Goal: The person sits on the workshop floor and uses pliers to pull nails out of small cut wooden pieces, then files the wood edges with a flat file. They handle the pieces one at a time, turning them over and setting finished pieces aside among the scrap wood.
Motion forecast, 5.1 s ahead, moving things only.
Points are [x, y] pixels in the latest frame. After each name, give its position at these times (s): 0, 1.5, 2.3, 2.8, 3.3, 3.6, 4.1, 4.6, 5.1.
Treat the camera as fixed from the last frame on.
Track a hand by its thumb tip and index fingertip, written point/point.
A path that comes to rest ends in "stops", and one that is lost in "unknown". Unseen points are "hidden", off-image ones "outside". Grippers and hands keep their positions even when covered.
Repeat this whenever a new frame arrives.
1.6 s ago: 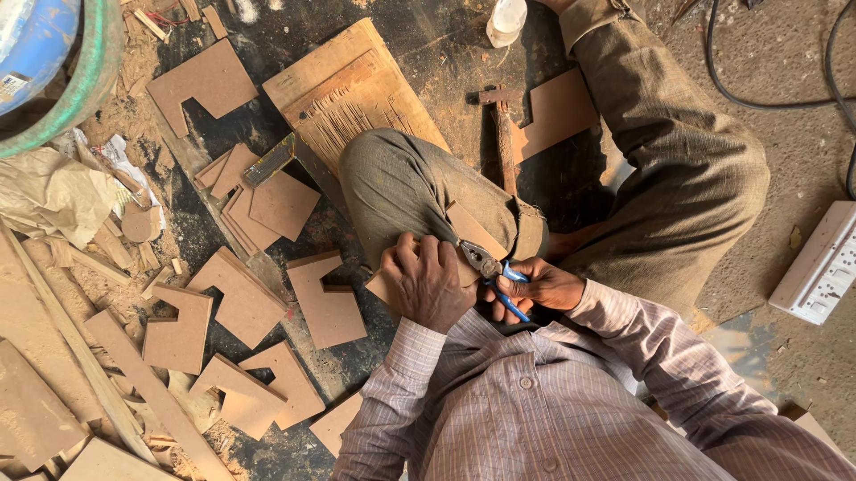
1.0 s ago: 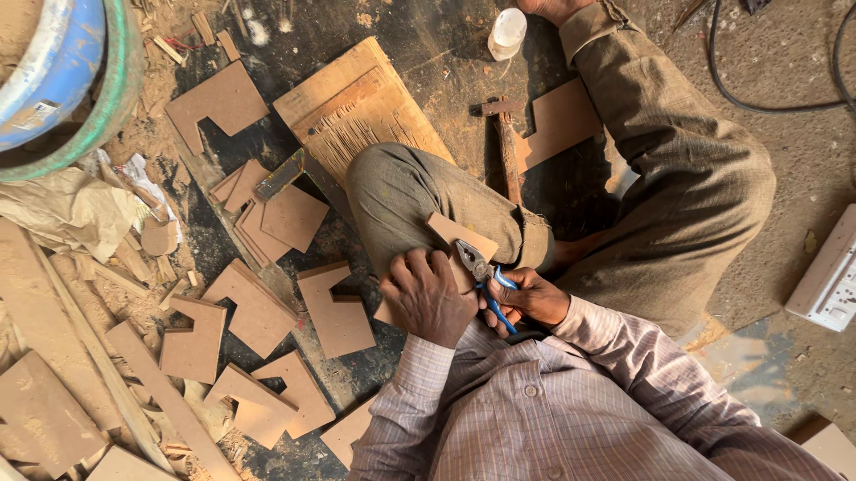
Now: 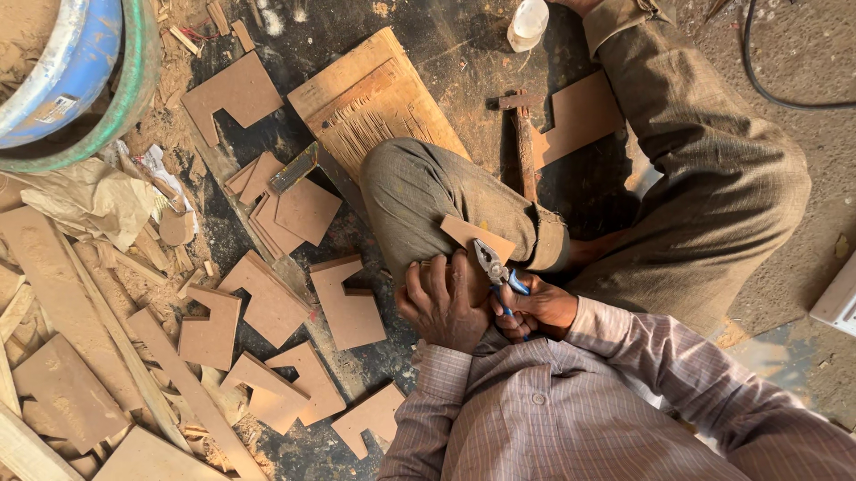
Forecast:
blue-handled pliers: [499, 277] [559, 174] [553, 167] [565, 176] stops
notched brown MDF piece: [468, 251] [457, 254] [344, 277] [331, 291] hidden hidden hidden hidden hidden
left hand: [489, 275]/[457, 252] [480, 296]/[421, 257] [371, 292]/[324, 292] [353, 277]/[305, 270] [391, 183]/[369, 155] [496, 150]/[488, 130] [474, 146]/[469, 124] [484, 140]/[482, 111] [487, 142]/[485, 105]
right hand: [505, 292]/[504, 313] [558, 181]/[575, 166] [564, 176]/[564, 169] [607, 228]/[605, 208] [733, 351]/[748, 356] [730, 365]/[762, 384] [762, 389]/[785, 428] [766, 410]/[783, 426] [759, 396]/[819, 441]

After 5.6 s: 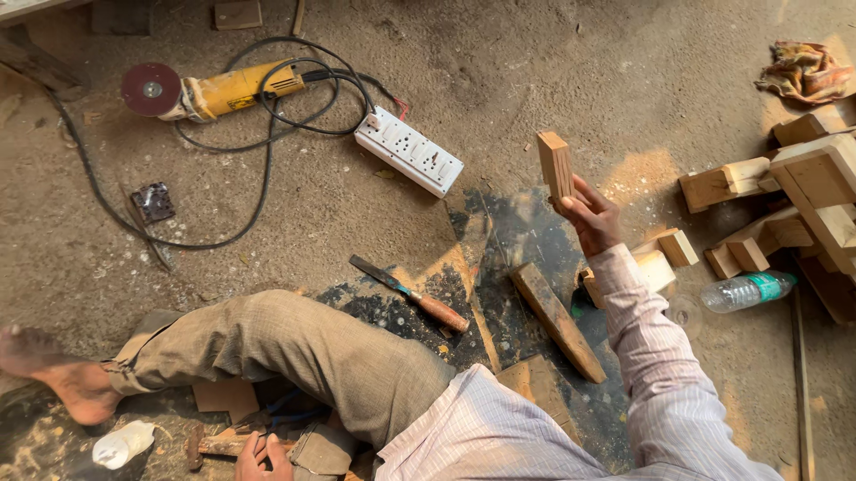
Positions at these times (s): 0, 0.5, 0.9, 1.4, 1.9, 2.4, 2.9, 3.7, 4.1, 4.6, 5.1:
thick notched MDF block: [556, 170] [380, 296] [312, 404] [325, 451] [346, 473] [360, 463] [359, 462] [358, 440] [356, 459] outside outside
flat file with wooden handle: [411, 294] [411, 294] [411, 294] [411, 294] [411, 294] [411, 294] [411, 294] [411, 294] [411, 294] [411, 294] [447, 266]
left hand: [273, 419]/[243, 417] [347, 409]/[320, 369] [333, 453]/[319, 374] [405, 466]/[323, 399] [403, 480]/[323, 437] [413, 467]/[346, 434] [416, 462]/[346, 438] [420, 431]/[323, 435] [408, 460]/[342, 442] [397, 467]/[331, 460] [406, 465]/[335, 480]
right hand: [562, 196]/[566, 167] [449, 341]/[412, 291] [420, 412]/[363, 344] [406, 425]/[338, 366] [428, 456]/[365, 433] [436, 453]/[383, 428] [436, 460]/[371, 406] [402, 400]/[364, 386] [423, 434]/[370, 409] [401, 418]/[358, 389] [411, 259]/[410, 236]

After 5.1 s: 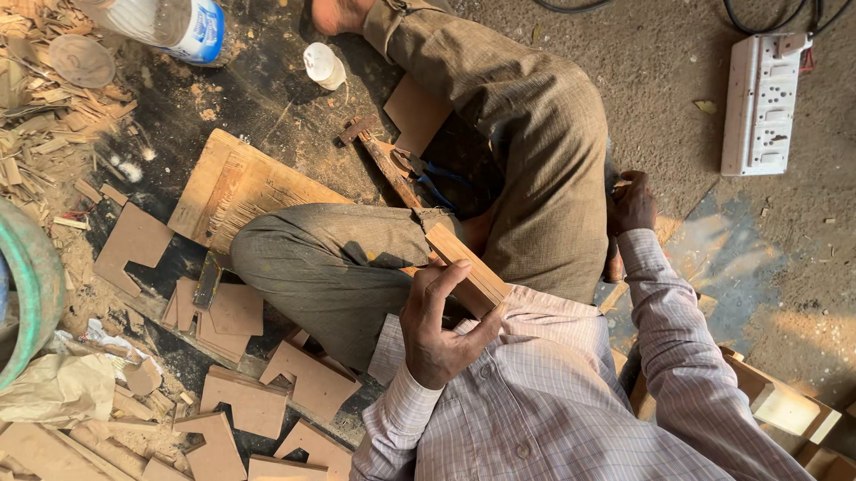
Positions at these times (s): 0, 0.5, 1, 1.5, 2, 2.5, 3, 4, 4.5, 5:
thick notched MDF block: [468, 265] [455, 261] [455, 257] [459, 254] [456, 258] [461, 240] [445, 253] stops
thin notched MDF piece: hidden hidden hidden hidden hidden [445, 294] [387, 309] [250, 396] [304, 344] [357, 249]
flat file with wooden handle: [614, 218] [643, 266] [592, 320] [589, 321] [594, 332] [587, 320] [594, 291] hidden hidden hidden
left hand: [497, 307]/[461, 260] [481, 292]/[458, 264] [475, 293]/[450, 268] [478, 293]/[452, 269] [474, 295]/[456, 277] [476, 303]/[447, 292] [372, 341]/[333, 289] [272, 390]/[224, 391] [311, 316]/[246, 316] [375, 226]/[311, 195]
right hand: [596, 182]/[619, 165] [637, 257]/[628, 242] [556, 328]/[551, 301] [549, 330]/[546, 301] [547, 339]/[544, 305] [544, 316]/[543, 287] [581, 286]/[580, 279] [633, 196]/[635, 189] [635, 193]/[645, 185] [467, 152]/[448, 105]

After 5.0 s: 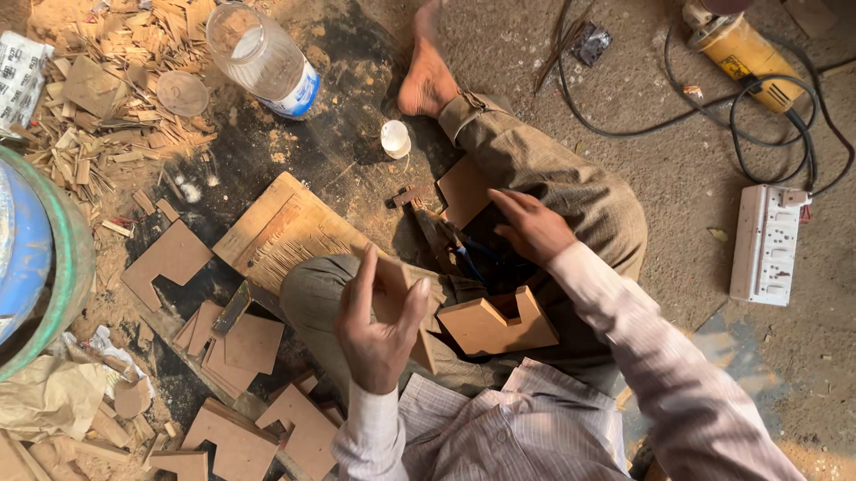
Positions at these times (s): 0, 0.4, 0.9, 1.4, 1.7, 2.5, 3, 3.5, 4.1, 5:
thin notched MDF piece: [400, 305] [342, 346] [351, 348] [431, 330] [444, 320] [444, 331] [449, 324] [457, 283] [464, 273] [209, 452]
thin notched MDF piece: [464, 190] [462, 213] [475, 228] [465, 296] [456, 315] [455, 326] [464, 320] [474, 281] [480, 270] [217, 453]
left hand: [421, 285]/[369, 246] [366, 339]/[317, 305] [373, 328]/[322, 294] [454, 328]/[404, 264] [476, 322]/[422, 259] [471, 317]/[432, 268] [476, 341]/[424, 250] [484, 364]/[452, 299] [473, 334]/[452, 308] [201, 438]/[198, 442]
right hand: [501, 232]/[492, 188] [446, 221]/[448, 172] [496, 248]/[507, 202] [499, 331]/[448, 267] [480, 346]/[432, 288] [466, 355]/[428, 301] [475, 336]/[433, 310] [479, 285]/[423, 263] [472, 300]/[447, 251] [500, 261]/[501, 236]

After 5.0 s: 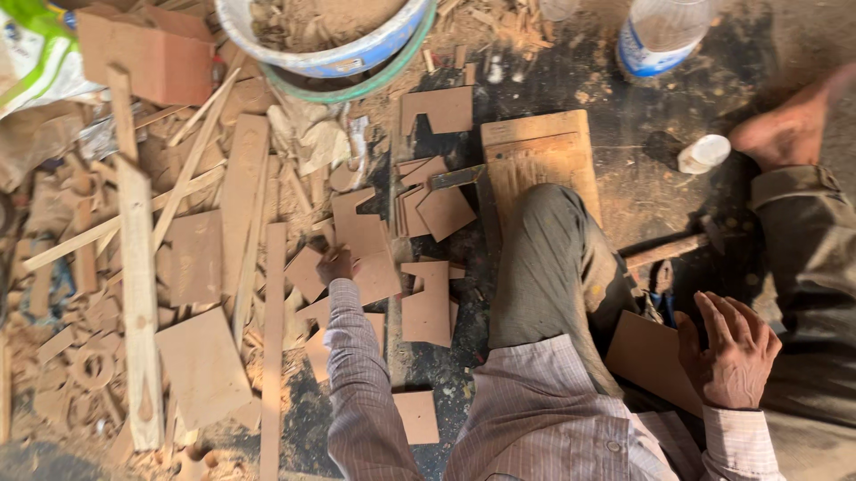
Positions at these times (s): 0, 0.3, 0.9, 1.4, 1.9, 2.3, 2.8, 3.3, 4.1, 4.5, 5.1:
thick notched MDF block: [653, 361] [647, 368] [655, 371] [648, 315] [629, 271] [609, 189] [576, 203] [582, 208] [589, 212] [593, 211] [587, 214]
thin notched MDF piece: [365, 247] [358, 220] stops
thin notched MDF piece: [369, 253] [358, 224] stops
wooden-handled hammer: [673, 247] [673, 247] [673, 247] [673, 247] [673, 247] [673, 247] [659, 247] [677, 244] [631, 234] [641, 229] [619, 230]
left hand: [344, 237]/[337, 238] [344, 234]/[324, 230] [602, 331]/[591, 266] [599, 294]/[605, 284] [598, 304]/[629, 217] [574, 225]/[607, 154] [547, 227]/[577, 171] [548, 227]/[577, 178] [567, 207]/[585, 179] [561, 218]/[583, 181] [557, 226]/[579, 184]
right hand: [677, 319]/[700, 302] [691, 343]/[711, 328] [776, 362]/[742, 346] [760, 331]/[726, 301] [678, 290]/[677, 265] [687, 252]/[689, 230] [626, 238]/[652, 267] [662, 245]/[664, 259] [622, 276]/[649, 240] [627, 270]/[652, 236] [620, 271]/[638, 234]

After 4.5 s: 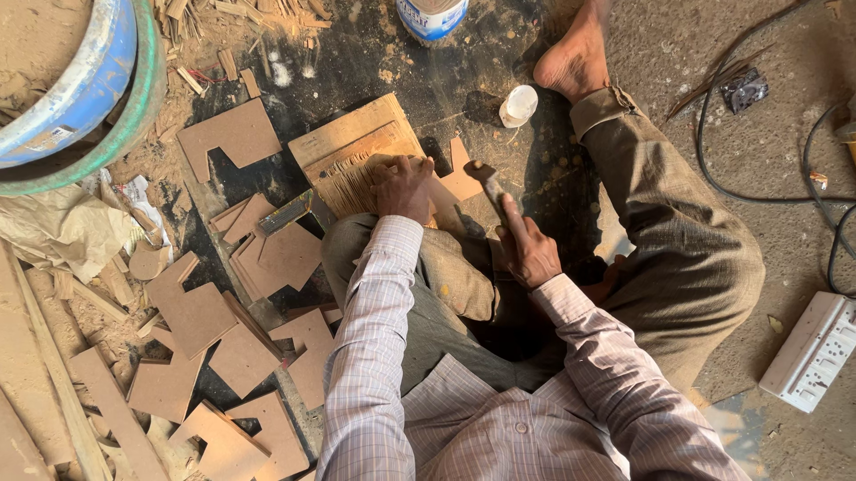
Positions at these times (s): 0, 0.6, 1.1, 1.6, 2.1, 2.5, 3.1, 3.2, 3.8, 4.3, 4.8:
thick notched MDF block: [451, 182] [446, 186] [449, 182] [446, 185] [445, 185] [454, 155] [458, 187] [462, 191] [446, 193] [444, 186] [447, 186]
wooden-handled hammer: [495, 196] [479, 202] [495, 198] [483, 198] [483, 197] [540, 181] [550, 163] [552, 163] [528, 158] [495, 203] [506, 189]
left hand: [423, 202]/[429, 157] [423, 211]/[427, 161] [424, 208]/[426, 159] [420, 202]/[427, 157] [422, 202]/[427, 153] [449, 202]/[426, 145] [459, 215]/[421, 184] [431, 220]/[415, 169] [414, 183]/[419, 161] [417, 192]/[434, 160] [422, 181]/[437, 158]
right hand: [499, 232]/[507, 196] [494, 233]/[496, 195] [495, 232]/[504, 194] [493, 234]/[496, 195] [493, 232]/[498, 191] [505, 218]/[534, 183] [498, 206]/[524, 174] [502, 203]/[527, 172] [503, 199]/[520, 171] [489, 238]/[502, 197] [495, 231]/[507, 194]

